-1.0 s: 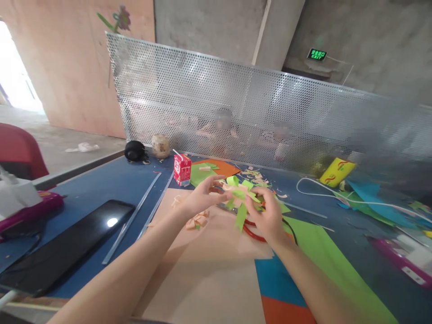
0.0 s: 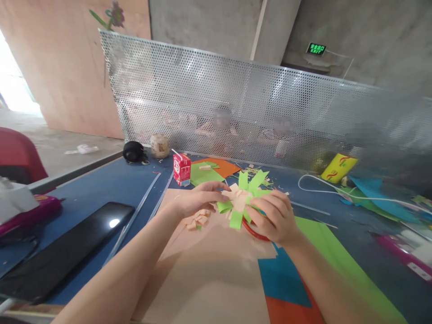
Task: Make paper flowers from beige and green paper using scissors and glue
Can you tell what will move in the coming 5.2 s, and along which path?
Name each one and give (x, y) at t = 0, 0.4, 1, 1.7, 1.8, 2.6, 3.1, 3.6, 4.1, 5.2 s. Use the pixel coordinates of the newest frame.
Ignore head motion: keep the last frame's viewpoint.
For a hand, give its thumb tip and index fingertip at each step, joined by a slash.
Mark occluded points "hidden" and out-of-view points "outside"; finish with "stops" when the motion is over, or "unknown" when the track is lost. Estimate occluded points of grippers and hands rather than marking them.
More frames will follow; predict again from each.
green and beige paper flower: (242, 198) (242, 198) (240, 196) (241, 197) (241, 197) (238, 201) (223, 176) (218, 170) (217, 171) (204, 167)
yellow hot glue gun: (280, 202) (280, 202) (280, 202) (280, 202) (280, 202) (280, 202) (280, 202) (280, 202) (270, 200) (236, 178)
left hand: (227, 198)/(231, 191) (227, 199)/(231, 190) (228, 194)/(227, 179) (229, 192)/(230, 184) (229, 192)/(230, 184) (222, 182)/(225, 187) (217, 178)/(212, 180) (212, 172)/(208, 173) (213, 173)/(209, 175) (201, 168)/(194, 172)
right hand: (250, 209)/(247, 210) (252, 209)/(247, 211) (250, 207)/(245, 207) (249, 204)/(245, 205) (249, 205)/(244, 205) (250, 209)/(247, 210) (267, 189)/(266, 179) (263, 200)/(273, 202) (270, 208)/(278, 210) (252, 198)/(253, 195)

